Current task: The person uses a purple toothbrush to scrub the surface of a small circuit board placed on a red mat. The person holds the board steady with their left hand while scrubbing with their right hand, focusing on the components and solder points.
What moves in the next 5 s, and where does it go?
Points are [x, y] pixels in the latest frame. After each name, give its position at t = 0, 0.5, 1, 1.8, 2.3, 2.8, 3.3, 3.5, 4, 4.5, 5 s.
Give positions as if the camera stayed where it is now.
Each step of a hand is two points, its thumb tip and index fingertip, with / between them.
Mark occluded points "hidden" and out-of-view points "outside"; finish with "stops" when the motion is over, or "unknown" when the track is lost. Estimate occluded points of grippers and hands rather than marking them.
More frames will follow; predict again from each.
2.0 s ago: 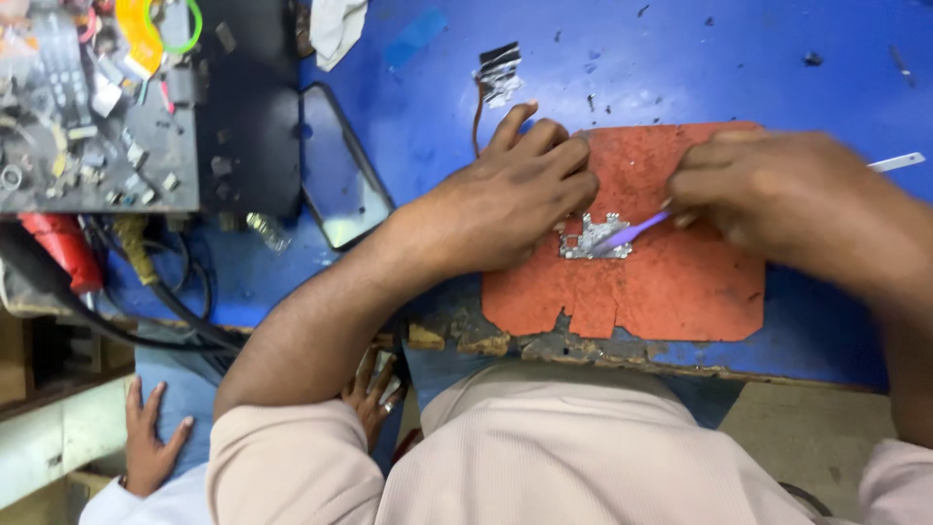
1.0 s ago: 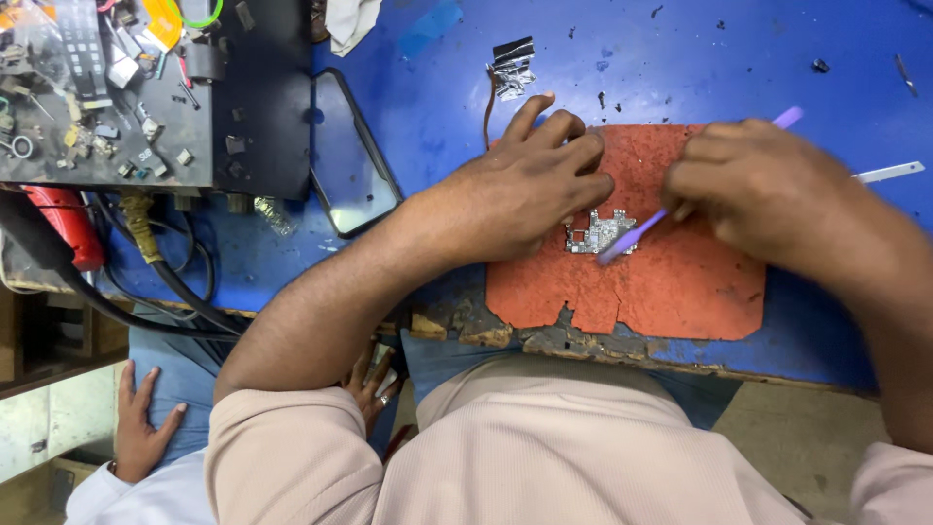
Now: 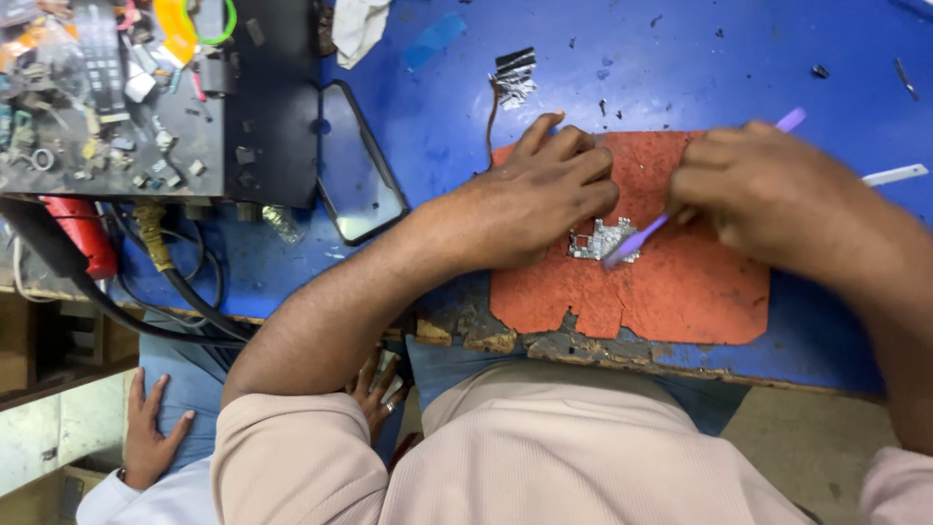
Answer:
purple toothbrush: [701, 190] [709, 179] [695, 188] [712, 180] [689, 199] [710, 180] [694, 191] [709, 181] [680, 197] [685, 197] [705, 206]
right hand: [710, 210]/[693, 210] [714, 203]/[694, 202] [708, 208]/[689, 204] [707, 201]/[698, 203] [702, 211]/[684, 207] [711, 201]/[690, 199] [699, 204]/[683, 206] [702, 194]/[686, 196] [698, 207]/[681, 205] [697, 202]/[675, 204] [683, 226]/[677, 212]

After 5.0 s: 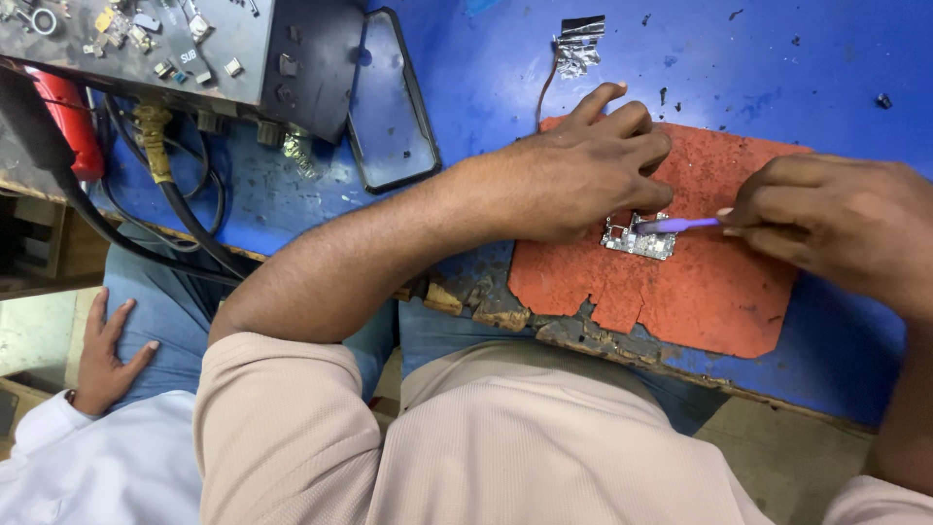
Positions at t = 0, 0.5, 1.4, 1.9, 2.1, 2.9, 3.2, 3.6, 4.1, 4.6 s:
purple toothbrush: [752, 219] [722, 224] [749, 231] [743, 233] [741, 233] [760, 229] [755, 232] [754, 242] [723, 248] [761, 263]
left hand: [608, 201]/[650, 207] [611, 201]/[653, 208] [608, 200]/[655, 207] [605, 198]/[651, 208] [616, 200]/[654, 208] [607, 195]/[649, 206] [605, 194]/[645, 211] [605, 201]/[644, 215] [609, 202]/[643, 215] [626, 221]/[645, 220]
right hand: [726, 235]/[722, 220] [716, 248]/[699, 222] [727, 249]/[703, 223] [726, 249]/[702, 224] [724, 257]/[708, 232] [729, 250]/[705, 222] [729, 252]/[704, 221] [723, 262]/[700, 235] [708, 271]/[690, 245] [738, 284]/[702, 256]

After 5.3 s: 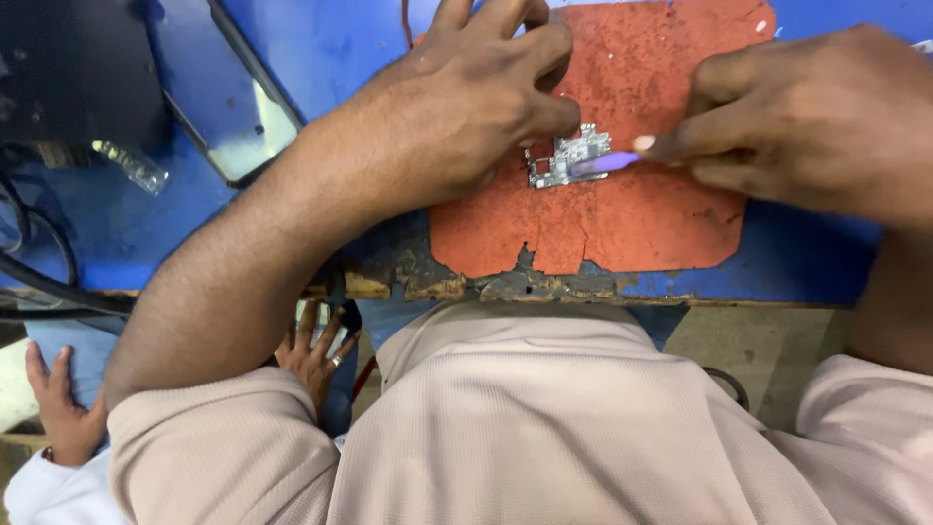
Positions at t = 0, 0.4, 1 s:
purple toothbrush: [703, 143] [698, 128] [704, 114]
right hand: [688, 174]/[648, 154] [670, 157]/[647, 139] [685, 159]/[641, 136]

